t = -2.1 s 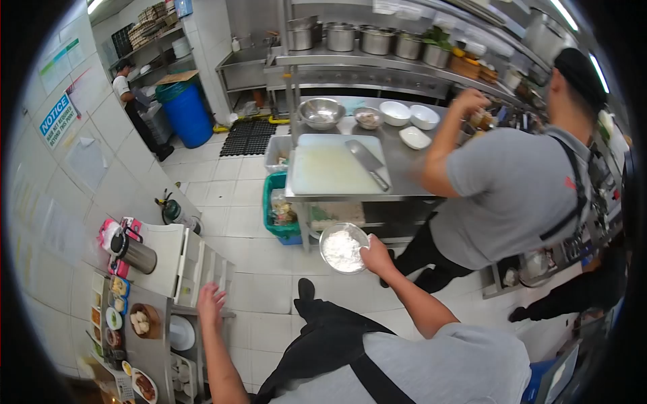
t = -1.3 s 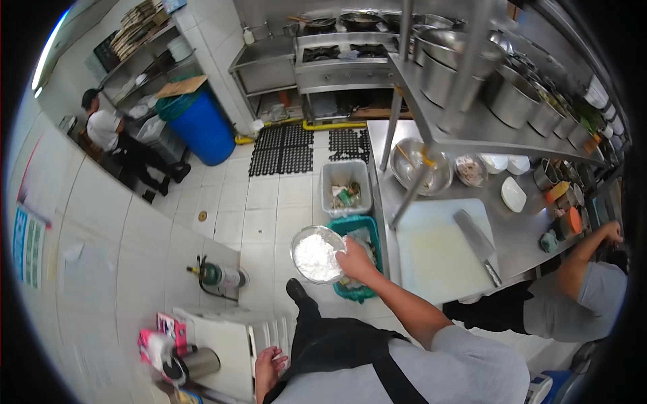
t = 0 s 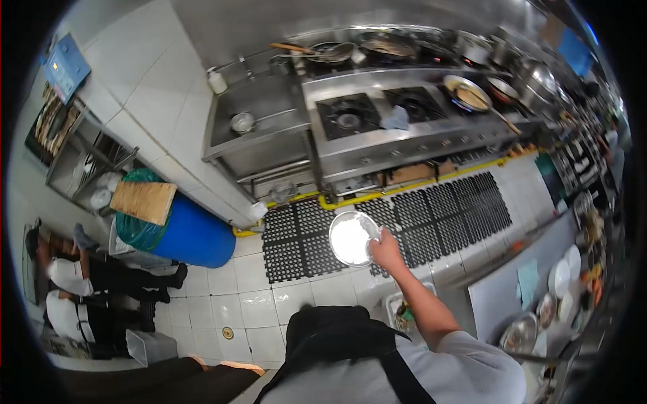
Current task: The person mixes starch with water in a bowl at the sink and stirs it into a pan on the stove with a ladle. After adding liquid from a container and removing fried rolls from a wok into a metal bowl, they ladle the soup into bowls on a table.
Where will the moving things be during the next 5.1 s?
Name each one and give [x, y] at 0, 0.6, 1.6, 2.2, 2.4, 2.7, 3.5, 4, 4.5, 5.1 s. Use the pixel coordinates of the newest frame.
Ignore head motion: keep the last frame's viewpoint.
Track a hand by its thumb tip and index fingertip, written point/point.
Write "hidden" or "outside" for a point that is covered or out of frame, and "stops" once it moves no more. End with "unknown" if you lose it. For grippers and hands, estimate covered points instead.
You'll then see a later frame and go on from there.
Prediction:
small metal bowl of white starch: [354, 238] [288, 140] [238, 95] [230, 108] [233, 113] [239, 103] [252, 90] [245, 93] [253, 84] [256, 84]
left hand: [273, 362]/[270, 362] [227, 169]/[232, 171] [226, 93]/[235, 93] [218, 109]/[226, 109] [220, 114]/[228, 116] [229, 102]/[236, 105] [241, 87]/[249, 89] [233, 90]/[242, 94] [242, 80]/[253, 86] [245, 81]/[256, 85]
right hand: [373, 241]/[378, 234] [300, 137]/[309, 135] [244, 83]/[250, 87] [249, 81]/[252, 87] [242, 75]/[247, 81] [240, 73]/[242, 79] [239, 69]/[241, 69] [244, 76]/[246, 81] [247, 78]/[247, 72] [253, 87]/[252, 81]

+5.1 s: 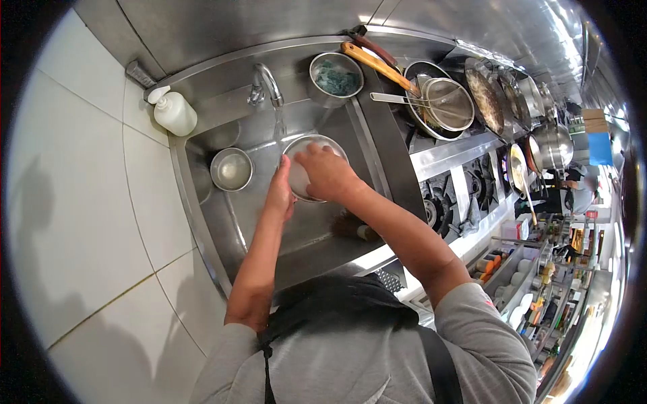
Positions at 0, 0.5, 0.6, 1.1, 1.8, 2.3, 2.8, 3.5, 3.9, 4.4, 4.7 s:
small metal bowl of white starch: [311, 168] [320, 169] [323, 169] [327, 171] [324, 170] [321, 175] [324, 177] [325, 173] [328, 171] [329, 175] [324, 175]
left hand: [282, 156]/[300, 156] [293, 155]/[309, 155] [294, 155]/[311, 155] [293, 157]/[312, 158] [291, 164]/[308, 158] [290, 164]/[305, 162] [294, 164]/[309, 162] [295, 162]/[309, 159] [298, 160]/[314, 158] [300, 163]/[312, 162] [296, 163]/[307, 161]
right hand: [314, 185]/[299, 157] [329, 175]/[319, 162] [332, 175]/[321, 161] [323, 187]/[310, 163] [306, 185]/[315, 151] [325, 176]/[314, 165] [321, 199]/[313, 165] [329, 173]/[321, 159] [311, 189]/[308, 159] [319, 181]/[318, 166] [333, 171]/[326, 164]

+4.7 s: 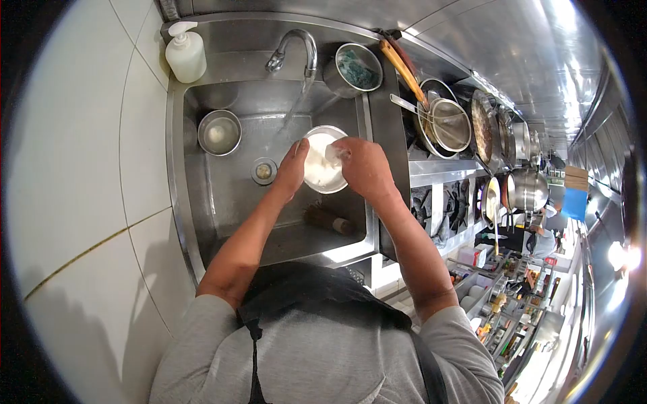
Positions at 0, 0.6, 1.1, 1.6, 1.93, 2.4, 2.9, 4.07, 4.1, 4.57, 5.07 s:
small metal bowl of white starch: [326, 160] [332, 159] [331, 162] [332, 160] [327, 158] [310, 160] [246, 184] [277, 219] [284, 222] [406, 282] [451, 290]
left hand: [303, 140]/[310, 141] [309, 138]/[319, 142] [311, 140]/[316, 142] [310, 140]/[317, 142] [305, 136]/[315, 140] [281, 143]/[286, 143] [213, 179]/[228, 179] [254, 213]/[266, 200] [262, 216]/[272, 203] [414, 276]/[410, 267] [463, 283]/[456, 282]
right hand: [344, 157]/[337, 148] [324, 175]/[325, 152] [347, 162]/[339, 153] [331, 173]/[325, 154] [329, 170]/[323, 159] [310, 113]/[305, 116] [282, 89]/[295, 90] [362, 230]/[358, 233] [379, 242]/[372, 251] [378, 343]/[376, 341] [383, 339]/[377, 341]

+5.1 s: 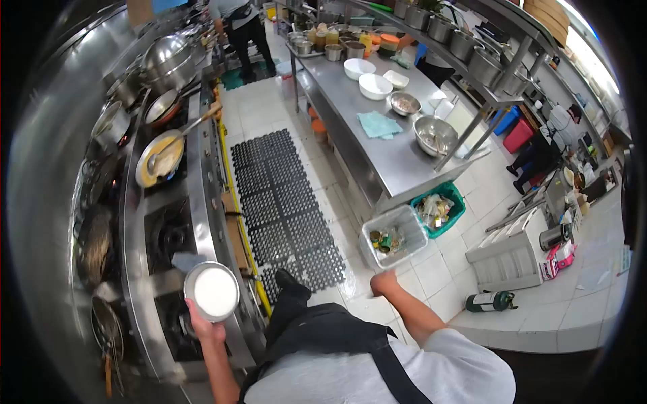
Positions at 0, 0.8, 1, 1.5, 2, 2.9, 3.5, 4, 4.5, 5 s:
small metal bowl of white starch: [211, 292] [185, 184] [178, 181] [166, 193] [143, 205] [132, 179] [131, 169] [134, 160] [135, 156] [131, 163]
long metal ladle with wooden handle: [185, 131] [185, 131] [178, 139] [176, 133] [185, 136] [184, 127] [186, 121] [199, 125] [200, 132] [188, 136]
left hand: [185, 300]/[200, 287] [165, 192]/[176, 187] [162, 190]/[169, 187] [153, 201]/[159, 202] [131, 215]/[139, 216] [119, 190]/[129, 187] [119, 178]/[128, 175] [121, 168]/[129, 166] [122, 164]/[130, 163] [119, 171]/[127, 169]
right hand: [360, 282]/[369, 285] [219, 124]/[217, 116] [198, 121]/[197, 116] [195, 120]/[192, 119] [188, 127]/[189, 132] [189, 117]/[190, 123] [201, 110]/[200, 112] [218, 106]/[213, 108] [217, 116]/[212, 116] [204, 122]/[200, 121]

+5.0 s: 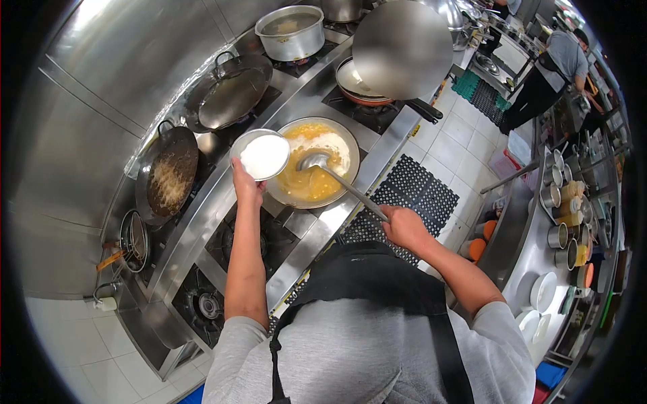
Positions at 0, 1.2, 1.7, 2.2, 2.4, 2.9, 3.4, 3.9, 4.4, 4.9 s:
long metal ladle with wooden handle: [358, 194] [346, 207] [356, 201] [374, 213] [375, 225] [358, 210] [353, 191] [344, 202] [337, 215] [347, 206]
right hand: [387, 225]/[385, 210] [360, 213]/[351, 221] [371, 218]/[363, 222] [399, 250]/[397, 244] [408, 258]/[403, 241] [390, 240]/[387, 228] [378, 222]/[377, 210] [357, 222]/[355, 226] [350, 223]/[339, 229] [363, 218]/[354, 224]

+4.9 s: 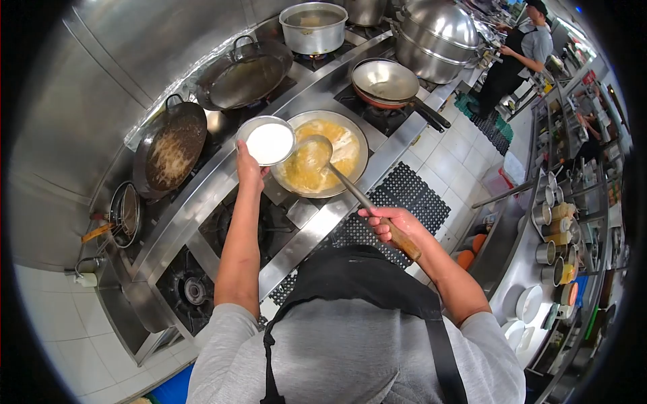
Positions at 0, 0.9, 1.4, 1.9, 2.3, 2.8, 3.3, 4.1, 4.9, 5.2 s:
small metal bowl of white starch: [266, 141] [263, 146] [263, 145] [270, 144] [276, 141] [280, 140] [292, 136] [271, 145] stops
long metal ladle with wooden handle: [359, 196] [355, 175] [351, 194] [372, 199] [389, 187] [386, 200] [380, 222] [366, 179] [367, 201] [364, 204]
left hand: [239, 140]/[255, 142] [236, 144]/[253, 145] [237, 145]/[256, 147] [243, 143]/[261, 145] [249, 139]/[265, 141] [255, 137]/[270, 140] [266, 133]/[280, 136] [246, 147]/[262, 147] [245, 140]/[263, 140] [242, 143]/[261, 143]
right hand: [373, 209]/[363, 214] [362, 198]/[363, 204] [364, 204]/[354, 210] [393, 214]/[380, 220] [398, 202]/[389, 206] [405, 239]/[401, 235] [403, 252]/[401, 236] [386, 210]/[385, 200] [381, 210]/[372, 216] [381, 210]/[369, 217]

